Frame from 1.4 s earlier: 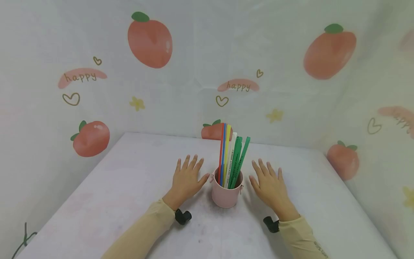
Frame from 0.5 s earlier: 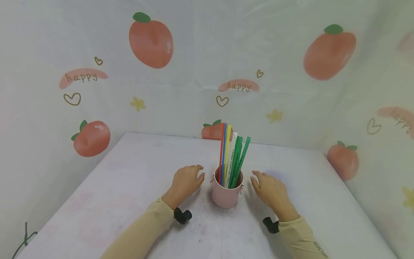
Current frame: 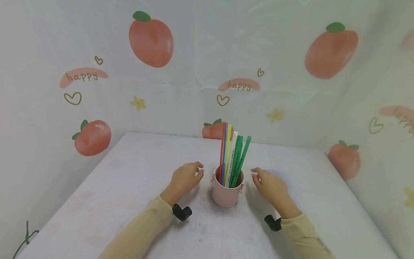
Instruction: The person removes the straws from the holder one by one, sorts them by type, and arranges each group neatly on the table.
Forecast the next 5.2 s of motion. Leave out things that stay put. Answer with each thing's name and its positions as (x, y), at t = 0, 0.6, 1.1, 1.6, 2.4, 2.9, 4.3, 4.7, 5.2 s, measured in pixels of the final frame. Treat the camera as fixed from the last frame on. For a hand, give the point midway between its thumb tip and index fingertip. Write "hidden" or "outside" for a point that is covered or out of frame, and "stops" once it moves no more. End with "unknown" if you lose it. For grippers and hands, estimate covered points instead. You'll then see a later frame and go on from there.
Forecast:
red straw: (222, 159) (222, 159) (222, 159) (222, 159) (222, 158) (221, 159) (222, 159) (221, 159) (217, 146)
left hand: (201, 171) (206, 157) (214, 154) (218, 158) (220, 162) (220, 163) (219, 166) (220, 165) (216, 150)
right hand: (251, 175) (250, 166) (244, 173) (234, 184) (233, 189) (233, 190) stops

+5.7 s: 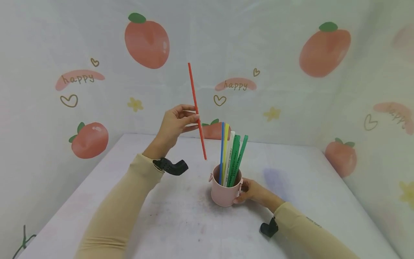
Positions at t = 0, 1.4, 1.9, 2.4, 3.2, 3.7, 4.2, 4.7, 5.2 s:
red straw: (197, 112) (196, 180) stops
left hand: (196, 114) (195, 176) (195, 177) (195, 177) (195, 177) (196, 176) (195, 176) (195, 175) (199, 160)

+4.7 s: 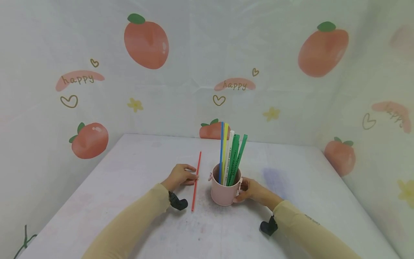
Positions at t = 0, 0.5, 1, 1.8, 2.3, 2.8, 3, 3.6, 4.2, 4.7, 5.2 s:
blue straw: (221, 158) (221, 158) (221, 158) (221, 158) (221, 158) (221, 158) (219, 154) (210, 142) (194, 133) (193, 152) (191, 166)
left hand: (195, 175) (198, 160) (212, 153) (219, 159) (220, 161) (220, 160) (218, 156) (207, 139) (192, 130) (190, 145) (189, 160)

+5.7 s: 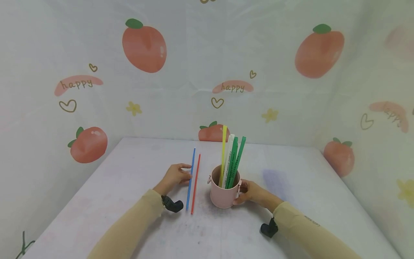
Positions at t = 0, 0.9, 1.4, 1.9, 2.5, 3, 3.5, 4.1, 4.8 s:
blue straw: (191, 178) (191, 181) (192, 181) (192, 181) (191, 181) (191, 181) (191, 181) (187, 209) (187, 209)
left hand: (189, 173) (190, 177) (190, 177) (190, 177) (190, 177) (189, 177) (189, 177) (189, 175) (201, 157)

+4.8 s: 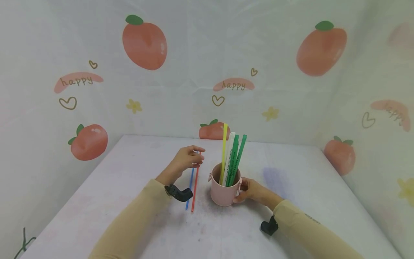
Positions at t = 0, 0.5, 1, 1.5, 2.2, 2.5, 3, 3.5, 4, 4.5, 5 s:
yellow straw: (223, 158) (223, 158) (223, 158) (224, 158) (224, 158) (223, 157) (223, 156) (222, 154) (220, 151) (214, 144) (200, 129)
left hand: (201, 156) (217, 157) (221, 157) (222, 158) (222, 157) (222, 157) (221, 156) (220, 155) (218, 152) (212, 141) (196, 125)

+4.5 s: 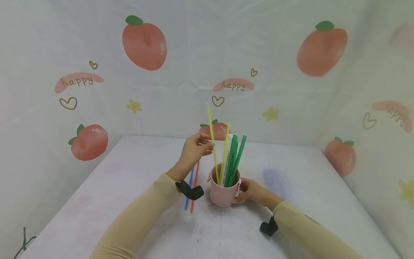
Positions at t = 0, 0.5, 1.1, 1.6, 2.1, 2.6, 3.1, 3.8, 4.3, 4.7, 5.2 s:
yellow straw: (213, 145) (199, 130) (189, 138) (186, 157) (185, 172) (184, 178) stops
left hand: (211, 142) (195, 125) (183, 126) (184, 147) (184, 163) (183, 169) stops

